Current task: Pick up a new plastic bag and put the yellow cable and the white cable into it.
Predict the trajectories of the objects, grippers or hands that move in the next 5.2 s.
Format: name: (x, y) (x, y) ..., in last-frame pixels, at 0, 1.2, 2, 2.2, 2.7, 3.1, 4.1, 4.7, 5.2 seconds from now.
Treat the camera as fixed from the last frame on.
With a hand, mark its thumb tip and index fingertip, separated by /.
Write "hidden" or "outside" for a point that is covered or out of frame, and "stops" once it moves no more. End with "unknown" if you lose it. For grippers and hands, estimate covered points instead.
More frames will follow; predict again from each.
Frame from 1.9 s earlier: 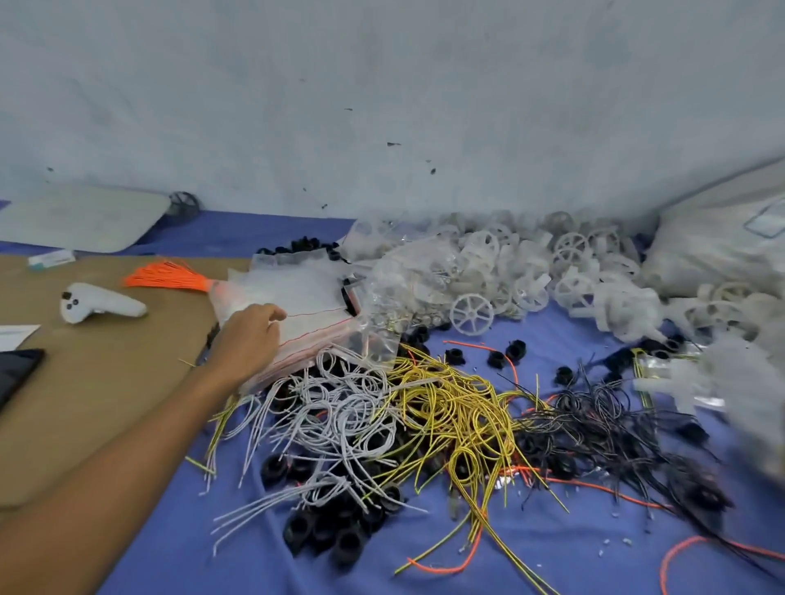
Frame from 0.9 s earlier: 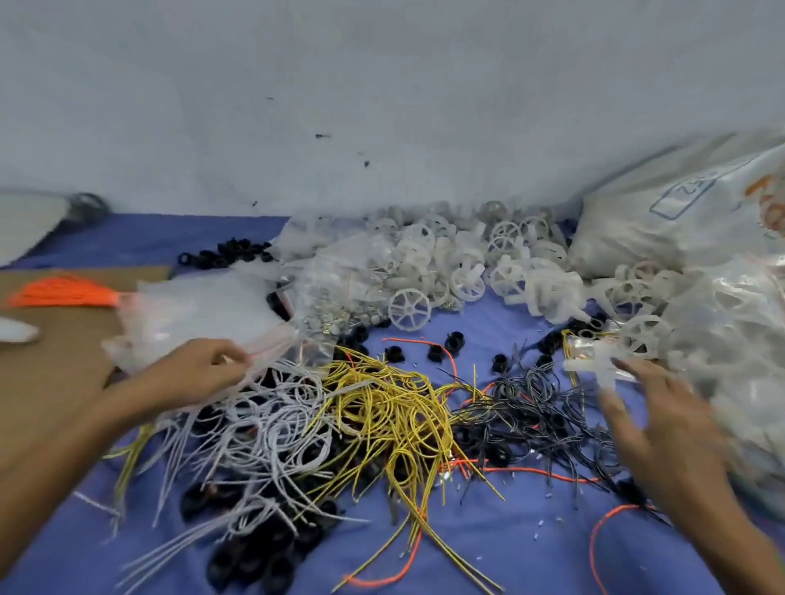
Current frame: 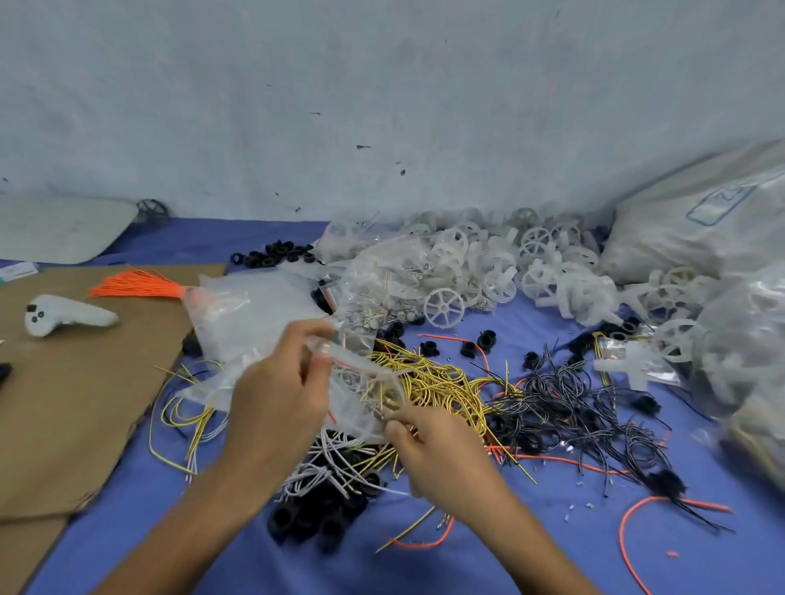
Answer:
clear zip bag with red seal: (331, 390) (384, 344) (355, 349) (358, 349) (365, 373) (367, 364) (376, 369) stops
white cable: (350, 423) (350, 423) (328, 430) (353, 418) (373, 378) (361, 373) (360, 375) (363, 374) (354, 364)
yellow cable: hidden hidden hidden hidden hidden hidden (479, 347) (531, 340) (426, 440)
left hand: (326, 353)/(335, 338) (334, 323)/(356, 293) (331, 344)/(333, 320) (350, 362)/(354, 339) (361, 402)/(384, 364) (356, 380)/(350, 359) (352, 373)/(367, 339) (355, 395)/(374, 331) (378, 452)/(405, 369)
right hand: (390, 416)/(381, 432) (346, 368)/(342, 326) (331, 429)/(335, 431) (378, 407)/(365, 398) (371, 388)/(349, 385) (368, 405)/(342, 389) (511, 361)/(500, 364) (582, 382)/(568, 375) (425, 430)/(413, 419)

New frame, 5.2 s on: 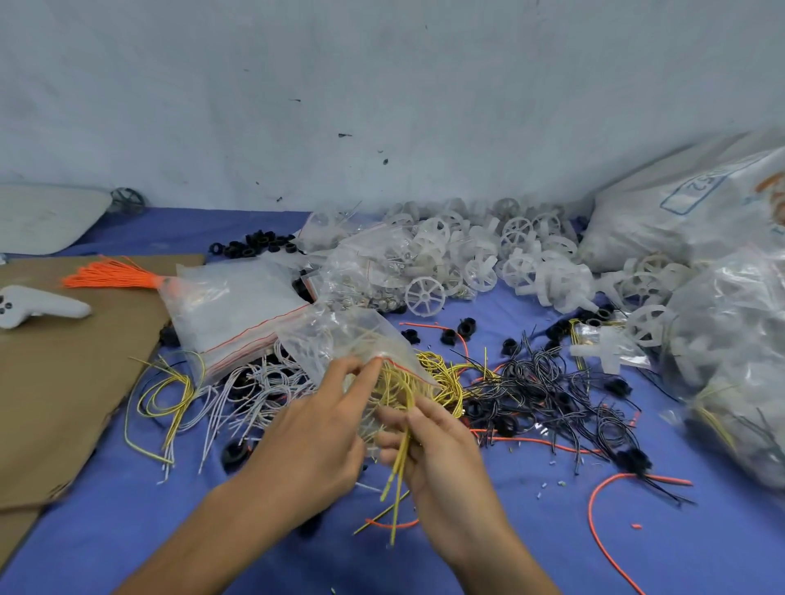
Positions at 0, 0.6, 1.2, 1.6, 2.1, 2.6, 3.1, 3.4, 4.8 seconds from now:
clear zip bag with red seal: (350, 356) (341, 348) (351, 370) (352, 370) (354, 371) (346, 352) (356, 368) (358, 366) (339, 349)
yellow cable: (402, 423) (318, 349) (312, 348) (312, 348) (312, 349) (308, 350) stops
black socket with black wires: hidden (501, 421) (507, 419) (520, 386) (473, 421) (373, 387) hidden hidden hidden
black socket with black wires: hidden hidden hidden hidden hidden (471, 409) (479, 411) (478, 385) (362, 374)
left hand: (355, 436)/(381, 354) (346, 429)/(363, 345) (338, 419)/(348, 336) (339, 420)/(350, 337) (343, 426)/(356, 344) (349, 411)/(360, 324) (345, 411)/(354, 326) (345, 411)/(355, 327) (353, 419)/(360, 331)
right hand: (402, 413)/(390, 403) (353, 363)/(335, 356) (509, 397)/(503, 400) (534, 373)/(526, 375) (475, 412)/(468, 415) (371, 403)/(355, 347) (510, 414)/(487, 400) (519, 357)/(511, 354) (347, 379)/(337, 359)

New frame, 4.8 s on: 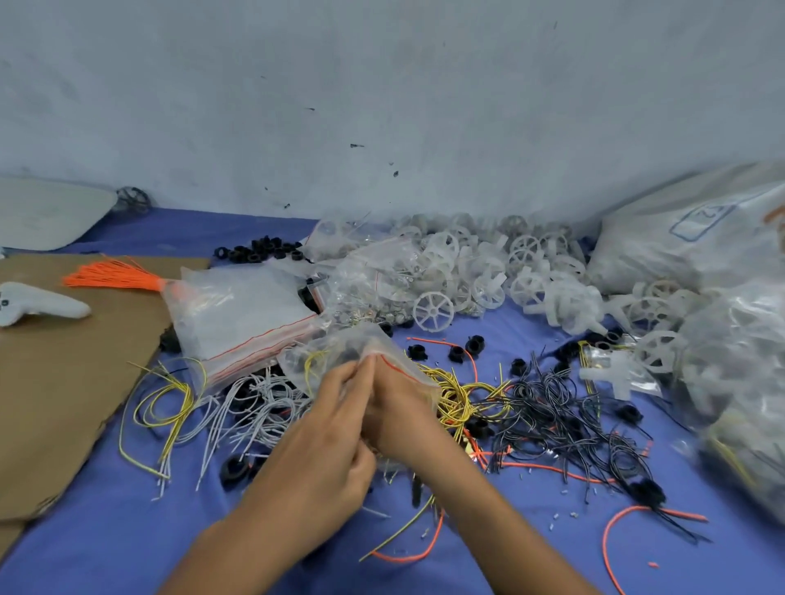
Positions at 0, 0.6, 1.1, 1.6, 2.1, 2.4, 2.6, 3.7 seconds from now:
clear zip bag with red seal: (353, 366) (361, 386) (362, 377) (368, 384) (360, 381) (358, 386) (364, 398) (331, 377)
yellow cable: (316, 363) (310, 357) (310, 348) (317, 363) (316, 367) (311, 368) (312, 370) (301, 365)
white spoked plastic wheel: (433, 312) (433, 312) (440, 305) (538, 370) (421, 462) (432, 449) (464, 472) hidden
white spoked plastic wheel: hidden hidden (467, 283) (511, 328) (391, 395) (371, 392) (377, 387) hidden
left hand: (364, 440)/(377, 348) (372, 441)/(371, 347) (375, 442)/(370, 344) (368, 428)/(383, 335) (370, 428)/(384, 329) (360, 428)/(372, 327) (365, 434)/(381, 333) (367, 469)/(394, 358)
right hand: (358, 396)/(347, 374) (461, 317)/(453, 297) (457, 293)/(451, 282) (543, 344)/(517, 329) (422, 410)/(397, 372) (446, 416)/(423, 384) (490, 455)/(471, 431) unknown

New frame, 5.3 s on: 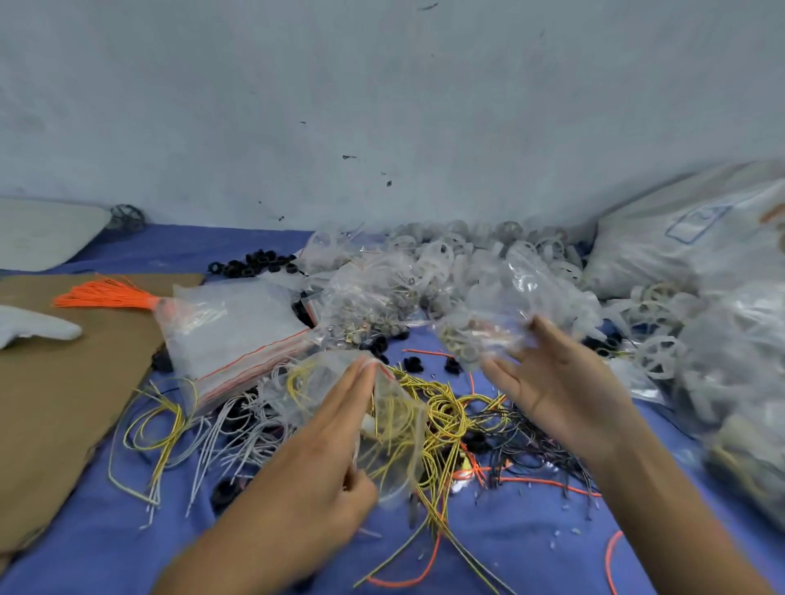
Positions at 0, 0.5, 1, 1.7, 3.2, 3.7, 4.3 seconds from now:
clear zip bag with red seal: (356, 411) (334, 405) (331, 409) (337, 367) (369, 516) (361, 517) (367, 510)
yellow cable: (300, 380) (292, 400) (282, 392) hidden hidden hidden hidden
small clear packet of parts: (503, 313) (391, 422) (339, 403) hidden hidden hidden hidden
left hand: (370, 474)/(382, 359) (375, 472)/(393, 363) (333, 519)/(393, 429) (246, 341)/(252, 342) (276, 396)/(254, 373) (267, 403)/(255, 375) (291, 412)/(289, 413)
right hand: (526, 315)/(504, 320) (359, 435)/(341, 427) (355, 461)/(347, 427) (427, 322)/(432, 321) (275, 405)/(291, 378) (279, 402)/(299, 397) (427, 397)/(437, 402)

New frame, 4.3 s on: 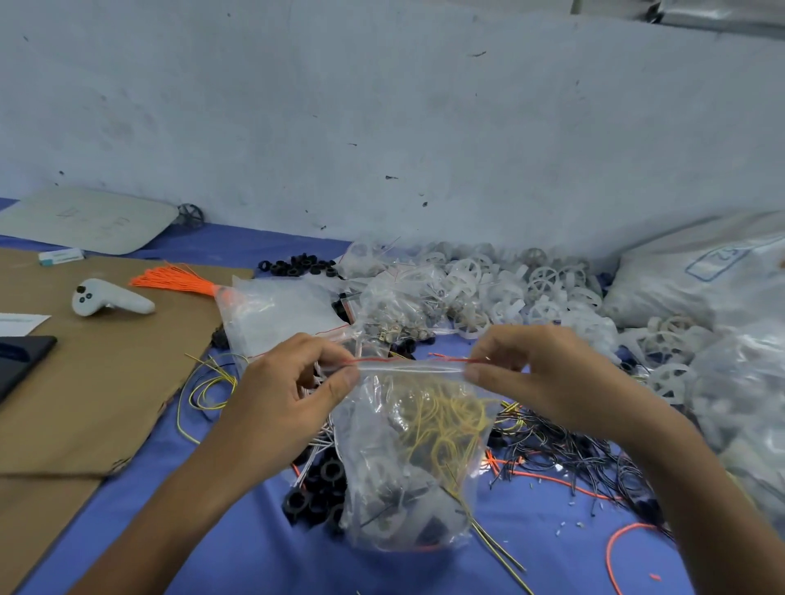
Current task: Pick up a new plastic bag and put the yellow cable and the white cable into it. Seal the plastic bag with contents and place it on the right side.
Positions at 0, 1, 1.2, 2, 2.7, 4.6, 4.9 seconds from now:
clear zip bag with red seal: (411, 454) (412, 463) (410, 463) (411, 461) (406, 459) (706, 368) (706, 368)
left hand: (354, 375)/(355, 373) (478, 376)/(476, 372) (475, 376)/(471, 375) (414, 383)/(405, 383) (343, 390)/(330, 377) (303, 347)/(313, 349) (294, 341)/(294, 333)
right hand: (465, 371)/(472, 377) (477, 385)/(488, 387) (475, 387)/(487, 388) (488, 390)/(498, 397) (490, 391)/(494, 387) (554, 448)/(561, 445) (483, 444)/(485, 445)

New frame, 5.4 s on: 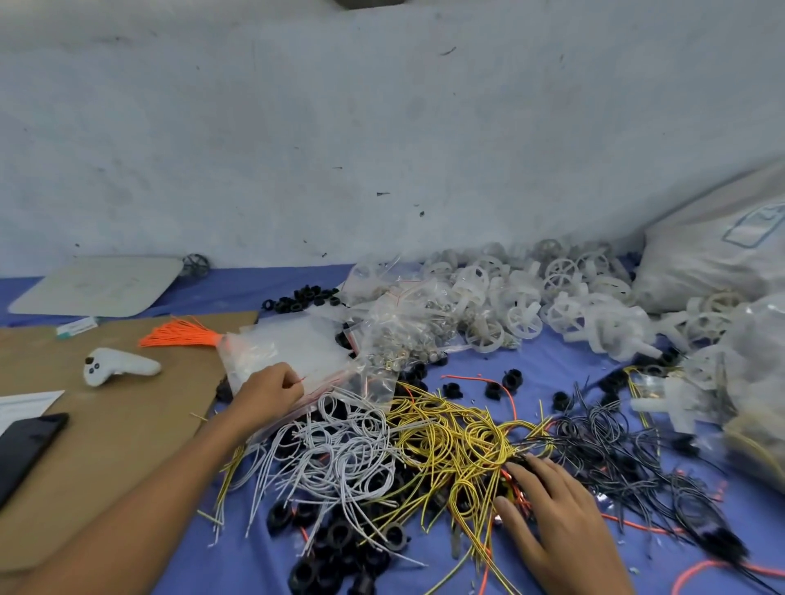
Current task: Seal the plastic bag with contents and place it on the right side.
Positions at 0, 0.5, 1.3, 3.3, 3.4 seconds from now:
clear zip bag with red seal: (288, 358) (286, 373) (362, 551) hidden hidden
left hand: (297, 388)/(297, 391) (311, 382)/(327, 369) (445, 506)/(468, 475) unknown
right hand: (504, 488)/(513, 482) (502, 490)/(512, 484) (449, 528)/(434, 506) unknown

